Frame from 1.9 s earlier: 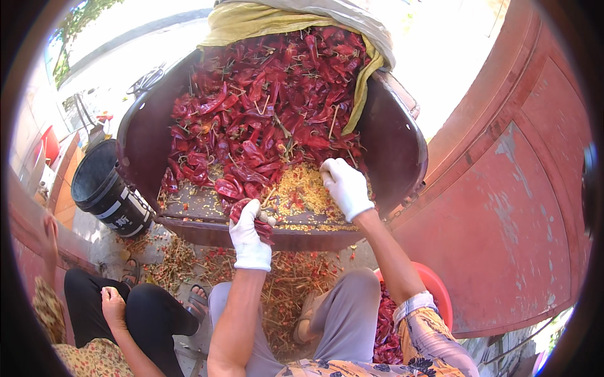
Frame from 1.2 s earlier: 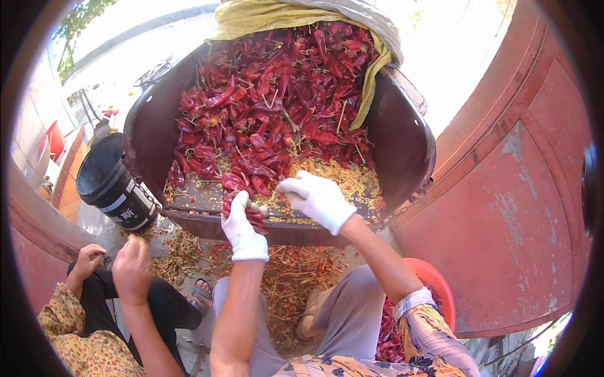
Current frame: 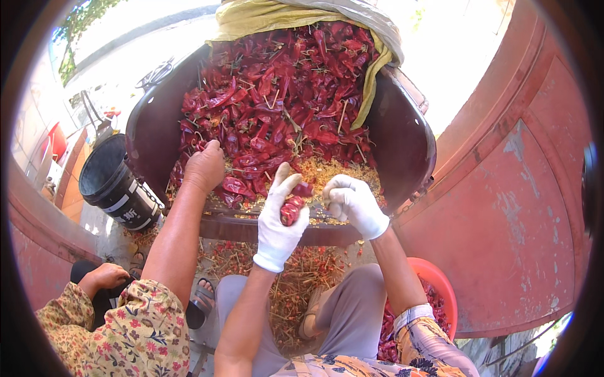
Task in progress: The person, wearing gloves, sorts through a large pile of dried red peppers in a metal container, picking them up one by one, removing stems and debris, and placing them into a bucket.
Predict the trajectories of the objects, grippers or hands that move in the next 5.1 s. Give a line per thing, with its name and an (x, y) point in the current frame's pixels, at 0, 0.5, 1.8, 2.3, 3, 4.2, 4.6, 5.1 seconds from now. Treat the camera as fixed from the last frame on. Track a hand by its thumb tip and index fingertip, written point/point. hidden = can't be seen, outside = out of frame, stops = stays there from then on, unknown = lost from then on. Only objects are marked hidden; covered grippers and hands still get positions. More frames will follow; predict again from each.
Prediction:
bunch of dried red peppers: (292, 210) (300, 217) (299, 219) (287, 219) (285, 207) (302, 218) (267, 208) (274, 211)
left hand: (300, 208)/(296, 179) (311, 218)/(308, 198) (315, 215)/(309, 211) (290, 200)/(295, 200) (302, 202)/(295, 194) (321, 219)/(318, 213) (278, 195)/(280, 192) (282, 198)/(287, 190)
right hand: (333, 191)/(327, 191) (322, 214)/(325, 216) (358, 166)/(360, 159) (343, 145)/(345, 142) (338, 145)/(342, 136) (331, 201)/(327, 203) (324, 218)/(321, 223) (312, 138)/(311, 133)

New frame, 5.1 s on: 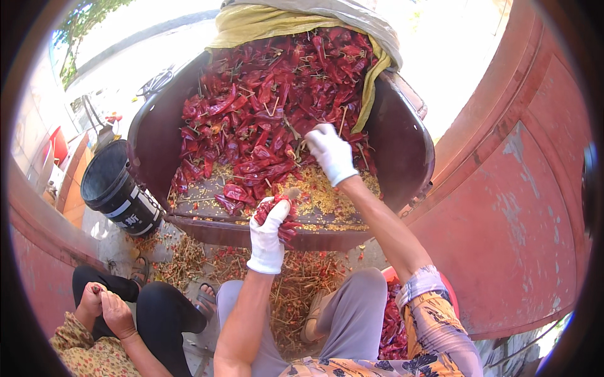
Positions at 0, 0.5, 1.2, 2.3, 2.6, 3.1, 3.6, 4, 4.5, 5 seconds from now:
bunch of dried red peppers: (276, 217) (296, 216) (276, 216) (290, 212) (309, 217) (307, 222) (310, 237) (300, 236) (299, 218) (309, 221)
broad dried red pepper: hidden hidden hidden (328, 157) (309, 187) (316, 215) hidden hidden hidden hidden
left hand: (284, 203)/(288, 195) (315, 218)/(306, 205) (284, 207)/(284, 200) (307, 212)/(296, 199) (323, 218)/(311, 202) (318, 214)/(319, 205) (315, 231)/(324, 217) (303, 235)/(311, 223) (301, 209)/(301, 199) (324, 224)/(314, 206)
right hand: (313, 144)/(312, 139) (316, 200)/(315, 194) (335, 246)/(333, 253) (351, 157)/(352, 151) (336, 190)/(335, 181) (329, 200)/(329, 193) (333, 198)/(322, 199) (341, 219)/(337, 221) (328, 160)/(332, 155) (334, 189)/(334, 192)

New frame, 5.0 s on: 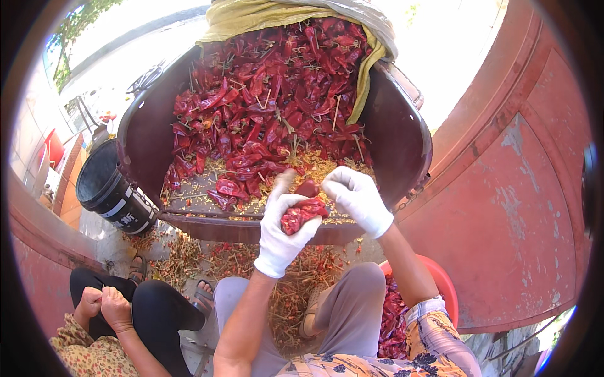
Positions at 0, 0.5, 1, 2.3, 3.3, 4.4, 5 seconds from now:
bunch of dried red peppers: hidden hidden hidden hidden (308, 189) (306, 197) (278, 203)
dried red pepper: (307, 189) (318, 211) (319, 212) hidden hidden hidden hidden
left hand: (316, 219)/(306, 200) (319, 228)/(311, 202) (318, 225)/(314, 207) (359, 236)/(361, 229) (314, 197)/(314, 189) (310, 199)/(316, 200) (291, 196)/(295, 198)
right hand: (326, 183)/(326, 185) (328, 198)/(327, 195) (335, 185)/(329, 191) (344, 147)/(346, 143) (330, 188)/(328, 178) (344, 194)/(336, 189) (310, 198)/(325, 169)

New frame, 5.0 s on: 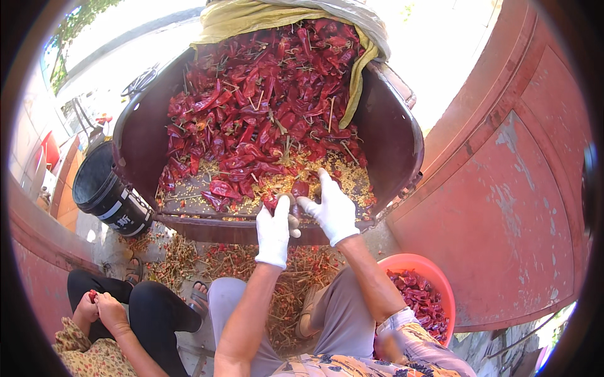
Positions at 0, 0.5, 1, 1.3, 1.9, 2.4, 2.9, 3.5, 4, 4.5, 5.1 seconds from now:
bunch of dried red peppers: (273, 203) (272, 202) (262, 203) (257, 202) (276, 197) (287, 205) (289, 210) (291, 211) (256, 213) (223, 203) (256, 204)
left hand: (286, 196)/(290, 198) (285, 199)/(280, 189) (270, 194)/(270, 187) (260, 192)/(262, 187) (289, 192)/(289, 189) (304, 200)/(305, 205) (306, 208)/(306, 210) (309, 210)/(309, 206) (257, 192)/(262, 196) (225, 183)/(228, 177) (275, 194)/(270, 192)
right hand: (306, 198)/(320, 169) (294, 194)/(309, 161) (280, 194)/(291, 161) (280, 188)/(286, 158) (295, 187)/(291, 181) (304, 193)/(299, 188) (308, 205)/(305, 198) (320, 193)/(316, 192) (329, 200)/(323, 207) (275, 188)/(274, 180) (338, 183)/(342, 177)

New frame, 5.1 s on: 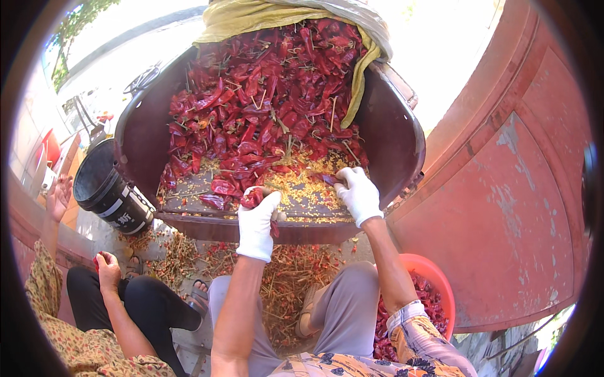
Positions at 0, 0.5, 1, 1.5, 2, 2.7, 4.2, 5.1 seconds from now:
bunch of dried red peppers: (257, 203) (280, 206) (281, 200) (272, 208) (274, 208) (284, 204) (278, 203) (282, 208)
slim dark red pepper: (329, 179) (318, 184) (290, 193) hidden hidden hidden hidden hidden
dried red pepper: hidden hidden hidden hidden hidden (302, 190) (291, 197) (300, 202)
left hand: (276, 193)/(270, 191) (299, 201)/(292, 179) (301, 200)/(298, 191) (281, 190)/(287, 194) (281, 190)/(284, 187) (302, 200)/(293, 173) (295, 209)/(290, 192) (304, 212)/(298, 191)
right hand: (338, 183)/(343, 176) (331, 186)/(332, 171) (328, 191)/(321, 185) (325, 155)/(331, 151) (320, 150)/(326, 145) (313, 179)/(309, 189) (307, 203)/(302, 188) (319, 193)/(315, 194)

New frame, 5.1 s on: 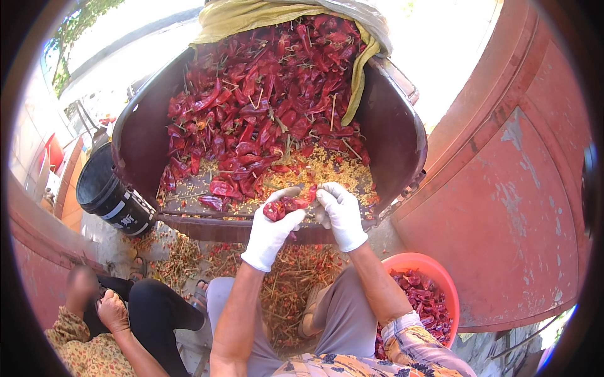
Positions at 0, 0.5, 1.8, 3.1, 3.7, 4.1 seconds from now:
bunch of dried red peppers: (281, 208) (280, 211) (259, 216) (261, 217) (266, 216) (260, 212)
left hand: (303, 212)/(297, 191) (304, 207)/(299, 197) (259, 195)/(259, 191) (252, 188)/(259, 192) (252, 188)/(262, 186) (248, 188)/(256, 192)
right hand: (318, 193)/(314, 194) (312, 200)/(310, 199) (305, 168)/(306, 164) (296, 171)/(296, 164) (292, 182)/(293, 180) (267, 200)/(269, 187)

